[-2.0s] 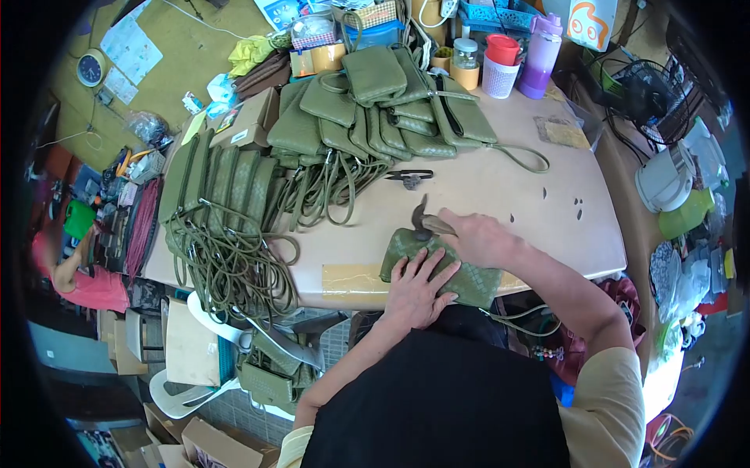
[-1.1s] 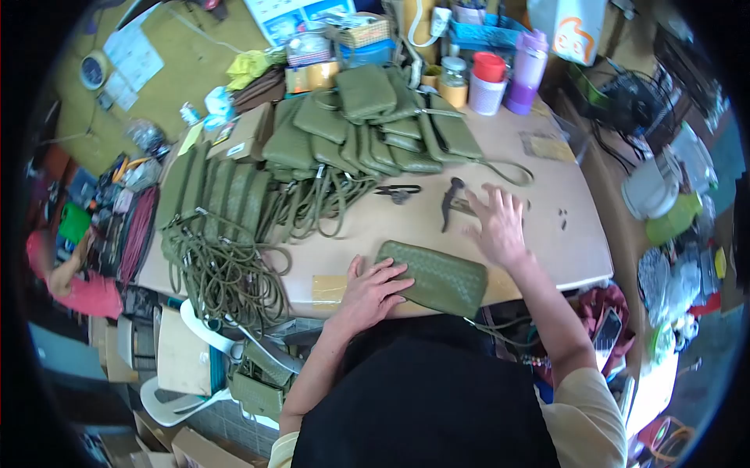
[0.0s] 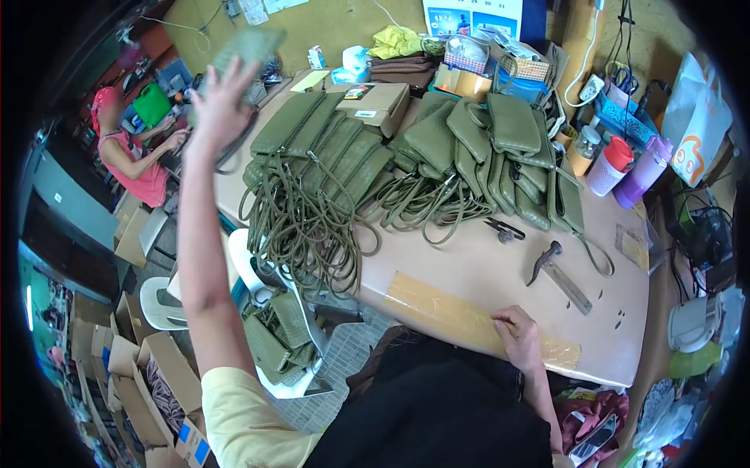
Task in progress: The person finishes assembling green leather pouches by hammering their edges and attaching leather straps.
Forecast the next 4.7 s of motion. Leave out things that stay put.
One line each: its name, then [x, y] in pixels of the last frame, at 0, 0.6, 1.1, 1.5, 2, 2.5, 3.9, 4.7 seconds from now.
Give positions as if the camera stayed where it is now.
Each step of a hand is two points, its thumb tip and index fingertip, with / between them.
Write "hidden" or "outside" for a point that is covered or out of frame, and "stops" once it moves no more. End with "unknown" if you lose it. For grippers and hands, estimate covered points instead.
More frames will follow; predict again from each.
green leather pouch with wrist strap: [238, 68] [290, 118] stops
green leather pouch with wrist strap: [513, 123] [513, 123] [498, 74] [475, 167] [465, 274] [495, 277] [453, 328] [457, 328]
black thread snips: [505, 228] [505, 228] [505, 228] [517, 232] [534, 222] [504, 324] [500, 295] [505, 296]
left hand: [239, 103]/[256, 64] [434, 105]/[438, 93] [490, 71]/[486, 74] [409, 189]/[425, 185] [414, 315]/[408, 271] [472, 310]/[482, 283] [489, 315]/[503, 270] [495, 288]/[490, 285]
right hand: [496, 325]/[497, 318] [561, 269]/[568, 258] [502, 244]/[510, 232] [500, 249]/[507, 237] [537, 229]/[538, 219] [481, 323]/[495, 302] [498, 298]/[500, 287] [501, 295]/[506, 292]

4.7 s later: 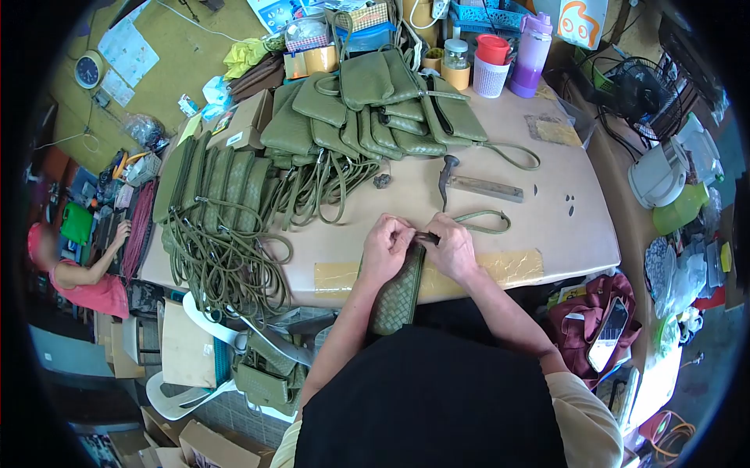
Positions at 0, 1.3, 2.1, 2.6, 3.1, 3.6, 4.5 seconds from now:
green leather pouch with wrist strap: [397, 289] [394, 284] [363, 194] [388, 209] [396, 243] [382, 239] [388, 265]
black thread snips: [427, 238] [441, 231] [421, 214] [416, 223] [437, 251] [437, 216] [454, 227]
left hand: [411, 235]/[405, 235] [406, 252]/[406, 232] [382, 221]/[377, 219] [393, 230]/[383, 233] [373, 241]/[368, 244] [416, 268]/[403, 238] [377, 239]/[372, 241]
right hand: [421, 240]/[426, 234] [433, 239]/[435, 231] [410, 226]/[407, 207] [420, 230]/[423, 209] [411, 254]/[425, 234] [413, 242]/[409, 228] [430, 232]/[415, 239]

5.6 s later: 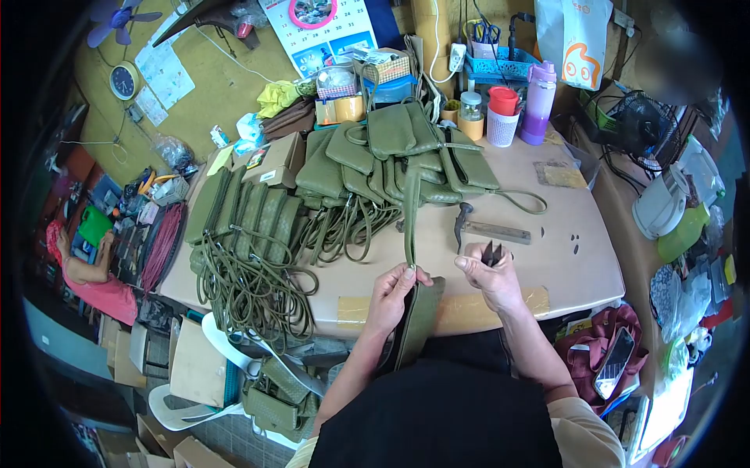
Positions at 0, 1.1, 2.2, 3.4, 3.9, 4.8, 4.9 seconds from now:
green leather pouch with wrist strap: [416, 318] [426, 310] [433, 323] [437, 322] [428, 321] stops
black thread snips: [491, 255] [460, 273] [461, 277] [452, 268] [449, 257] [443, 282] [451, 274]
left hand: [412, 269]/[424, 280] [418, 285]/[423, 251] [407, 284]/[410, 274] [428, 287]/[428, 282] [414, 278]/[413, 284] [418, 274]/[413, 280] [408, 268]/[410, 277]
right hand: [456, 261]/[468, 275] [438, 292]/[452, 257] [440, 287]/[438, 282] [432, 276]/[437, 286] [437, 270]/[442, 259] [443, 290]/[454, 270] [443, 278]/[456, 253]

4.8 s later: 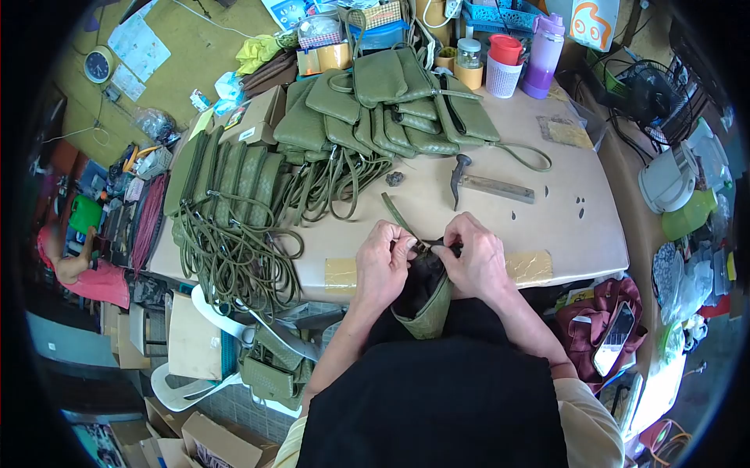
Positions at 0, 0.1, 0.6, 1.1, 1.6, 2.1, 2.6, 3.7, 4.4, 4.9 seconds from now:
green leather pouch with wrist strap: [423, 292] [424, 291] [428, 290] [426, 290] [424, 291] [419, 291] [419, 290] [419, 291] [425, 262] [425, 290]
black thread snips: [438, 243] [448, 236] [454, 229] [453, 229] [454, 228] [435, 246] [436, 246] [438, 243] [459, 235] [462, 230]
left hand: [410, 235]/[405, 242] [399, 228]/[401, 238] [423, 259]/[420, 243] [408, 242]/[403, 245] [409, 261]/[403, 234] [402, 261]/[397, 228] [398, 261]/[394, 232] [397, 260]/[398, 232] [413, 265]/[424, 237] [400, 255]/[402, 231]
right hand: [439, 252]/[451, 231] [439, 240]/[453, 212] [436, 239]/[431, 241] [432, 243]/[429, 244] [431, 240]/[428, 240] [436, 259]/[430, 237] [431, 257]/[430, 236] [430, 253]/[433, 231] [429, 244]/[435, 253] [436, 233]/[439, 224]

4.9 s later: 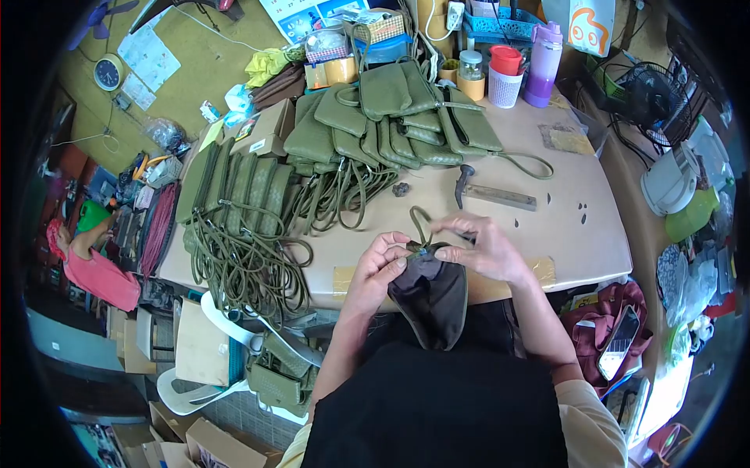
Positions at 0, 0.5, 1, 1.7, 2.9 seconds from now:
black thread snips: [464, 236] [461, 241] [435, 254] [454, 233] [450, 237]
left hand: [406, 261]/[407, 238] [425, 267]/[410, 248] [421, 268]/[415, 265] [412, 267]/[410, 260] [392, 260]/[401, 268]
right hand: [440, 240]/[442, 232] [432, 249]/[429, 250] [432, 253]/[437, 249] [442, 241]/[446, 222] [426, 254]/[431, 256]

